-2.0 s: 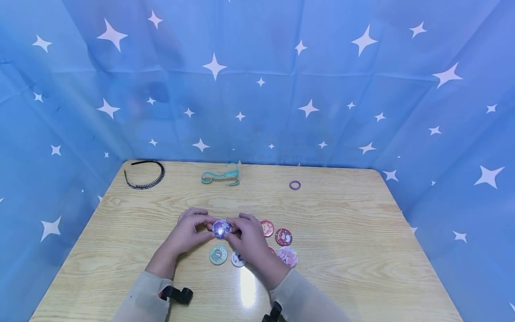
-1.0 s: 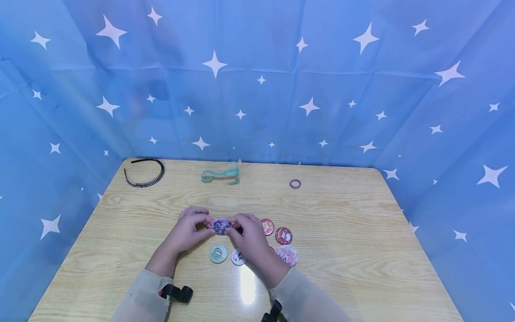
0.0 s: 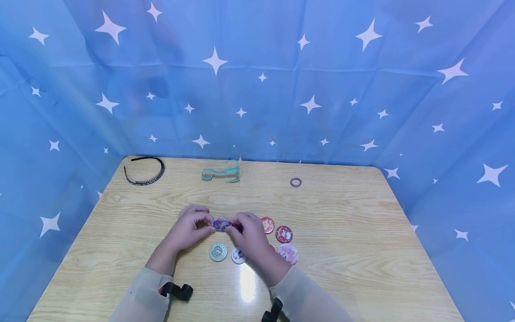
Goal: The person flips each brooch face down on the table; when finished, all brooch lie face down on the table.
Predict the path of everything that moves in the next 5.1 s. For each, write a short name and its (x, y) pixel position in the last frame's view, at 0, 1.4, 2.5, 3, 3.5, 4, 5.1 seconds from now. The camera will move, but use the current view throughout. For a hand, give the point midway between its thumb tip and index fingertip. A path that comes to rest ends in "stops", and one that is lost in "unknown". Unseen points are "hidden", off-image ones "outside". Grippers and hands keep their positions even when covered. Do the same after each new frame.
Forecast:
right hand: (233, 227) (232, 229) (231, 233) (228, 236) (226, 235) (227, 234) (235, 229)

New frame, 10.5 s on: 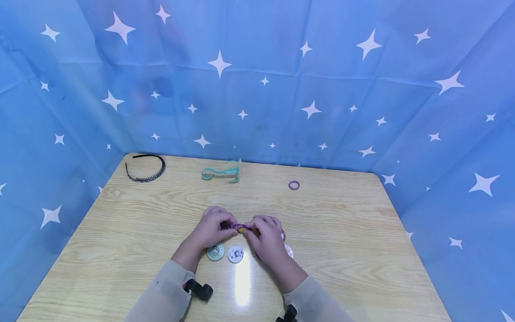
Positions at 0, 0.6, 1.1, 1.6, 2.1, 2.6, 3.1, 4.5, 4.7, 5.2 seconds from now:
left hand: (242, 231) (243, 231) (243, 232) (245, 233) (245, 235) (244, 235) (244, 235) (270, 225) stops
right hand: (251, 231) (251, 231) (250, 233) (250, 234) (247, 237) (249, 241) (251, 231) (273, 228) stops

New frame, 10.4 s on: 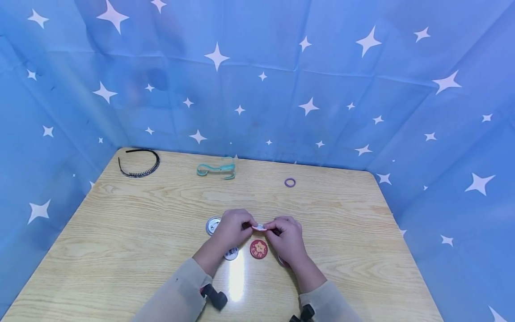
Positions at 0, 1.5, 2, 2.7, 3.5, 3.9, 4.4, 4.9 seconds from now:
left hand: (262, 227) (266, 234) (266, 233) (266, 232) (276, 230) (285, 231) stops
right hand: (270, 230) (271, 230) (273, 224) (284, 219) (291, 230) stops

